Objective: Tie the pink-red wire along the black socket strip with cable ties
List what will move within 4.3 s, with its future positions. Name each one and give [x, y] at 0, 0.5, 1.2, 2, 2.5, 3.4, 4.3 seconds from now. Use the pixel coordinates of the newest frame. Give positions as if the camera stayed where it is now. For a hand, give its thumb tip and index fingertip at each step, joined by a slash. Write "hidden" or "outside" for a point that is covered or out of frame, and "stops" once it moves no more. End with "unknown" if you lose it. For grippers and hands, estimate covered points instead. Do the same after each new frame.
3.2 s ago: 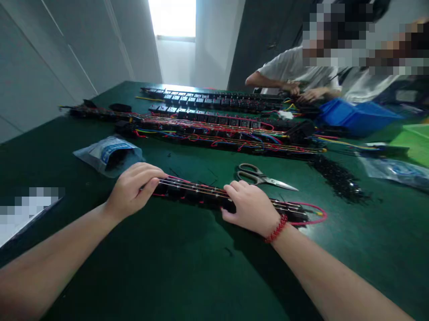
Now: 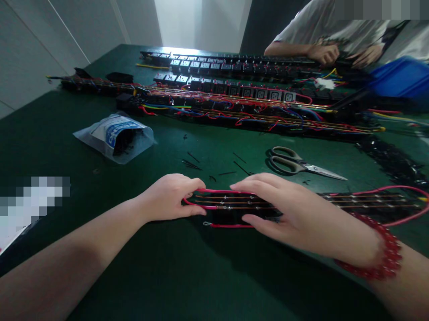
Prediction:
black socket strip: [298, 210] [293, 203] [284, 204] [292, 203] [303, 207] [285, 214] [281, 204]
pink-red wire: [295, 194] [293, 190] [283, 187] [291, 189] [303, 192] [287, 198] [285, 186]
scissors: [303, 166] [303, 166] [303, 166] [303, 166] [303, 166] [299, 156] [301, 154]
left hand: [205, 209]/[202, 194] [206, 210]/[203, 192] [206, 209]/[205, 191] [198, 179]/[200, 176] [215, 229]/[216, 196] [220, 219]/[219, 195] [205, 202]/[207, 183]
right hand: [247, 213]/[231, 190] [234, 205]/[221, 192] [230, 207]/[222, 192] [226, 212]/[221, 195] [224, 215]/[220, 197] [294, 143]/[293, 132] [211, 320]/[199, 250]

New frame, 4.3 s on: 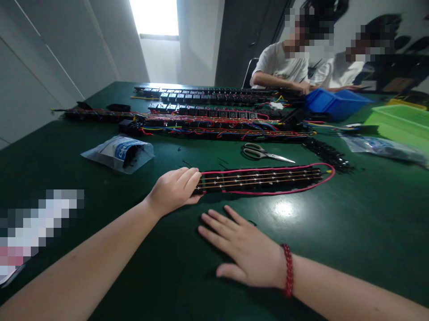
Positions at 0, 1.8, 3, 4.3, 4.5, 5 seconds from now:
black socket strip: [251, 181] [284, 191] [252, 180] [255, 180] [255, 181] [253, 177]
pink-red wire: [251, 169] [286, 177] [252, 170] [254, 171] [253, 171] [250, 169]
left hand: [202, 190]/[202, 176] [211, 202]/[210, 183] [204, 197]/[203, 183] stops
right hand: [216, 273]/[201, 228] [279, 188]/[277, 179] [313, 153]/[306, 154] unknown

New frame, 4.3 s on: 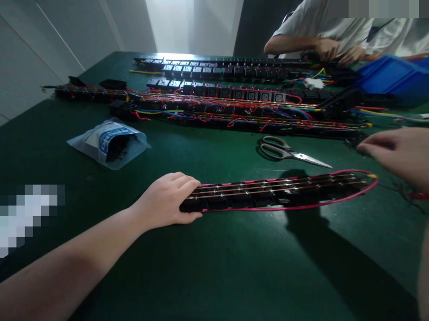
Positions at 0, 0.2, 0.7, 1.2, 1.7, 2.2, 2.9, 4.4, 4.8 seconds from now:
black socket strip: [271, 193] [271, 195] [269, 193] [260, 191] [263, 189] [277, 190] [285, 189] [278, 191] [284, 191]
pink-red wire: [271, 180] [271, 181] [268, 180] [258, 176] [262, 176] [276, 176] [284, 176] [277, 178] [283, 178]
black cable tie: hidden hidden hidden hidden hidden hidden hidden [160, 151] [185, 168]
small bunch of black cable ties: hidden hidden hidden hidden hidden hidden hidden [152, 154] [177, 170]
left hand: [198, 209]/[199, 188] [198, 209]/[199, 188] [198, 209]/[201, 187] [197, 193]/[198, 181] [195, 193]/[199, 182] [163, 158]/[160, 145] [150, 152]/[148, 142] [145, 158]/[153, 151] [172, 168]/[178, 163]

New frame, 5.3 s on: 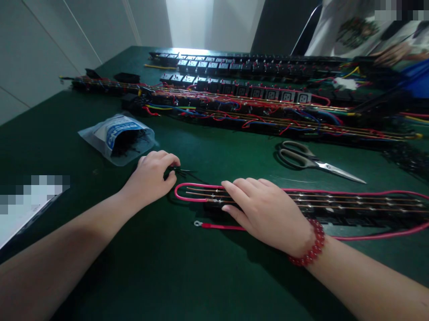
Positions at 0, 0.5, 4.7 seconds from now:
black socket strip: [312, 208] [303, 214] [317, 233]
pink-red wire: [312, 191] [299, 198] [317, 211]
black cable tie: [184, 171] [191, 175] [200, 189]
small bunch of black cable ties: [181, 173] [197, 175] [194, 185]
right hand: [224, 204]/[222, 186] [221, 234]/[228, 219] [227, 262]/[212, 207]

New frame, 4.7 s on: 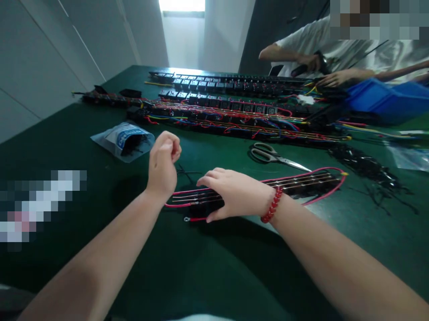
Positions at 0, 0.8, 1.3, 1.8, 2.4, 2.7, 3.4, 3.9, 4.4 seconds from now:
black socket strip: [261, 194] [256, 185] [260, 185] [252, 183] [251, 183] [249, 181] stops
pink-red wire: [261, 181] [255, 175] [259, 174] [251, 173] [251, 172] [249, 171] stops
black cable tie: [190, 173] [189, 169] [189, 170] [189, 170] [192, 166] [193, 168] [207, 172] [203, 174] [206, 168]
right hand: [207, 219]/[198, 186] [200, 208]/[204, 191] [200, 199]/[207, 188] [202, 198]/[208, 190] [197, 198]/[196, 183] [196, 192]/[196, 175] [202, 180]/[201, 183] [208, 174]/[208, 176] [211, 170]/[211, 172]

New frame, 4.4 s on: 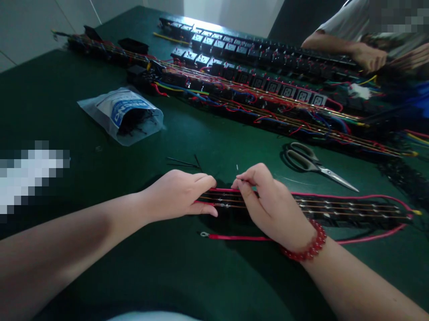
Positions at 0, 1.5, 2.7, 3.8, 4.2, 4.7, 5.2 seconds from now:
pink-red wire: [302, 194] [296, 196] [293, 196] [294, 195] [299, 196] stops
black cable tie: [237, 177] [236, 192] [234, 201] [223, 200] [221, 197] [221, 185] [223, 192]
left hand: [219, 211]/[209, 192] [213, 202]/[219, 191] [216, 205]/[220, 188] [219, 207]/[217, 194] [218, 205]/[217, 192] [218, 203]/[223, 167] [213, 189]/[220, 191]
right hand: [242, 180]/[241, 182] [243, 193]/[238, 195] [243, 198]/[244, 196] [233, 204]/[227, 207] [229, 206]/[225, 210] [232, 196]/[227, 195] [230, 198]/[224, 198]

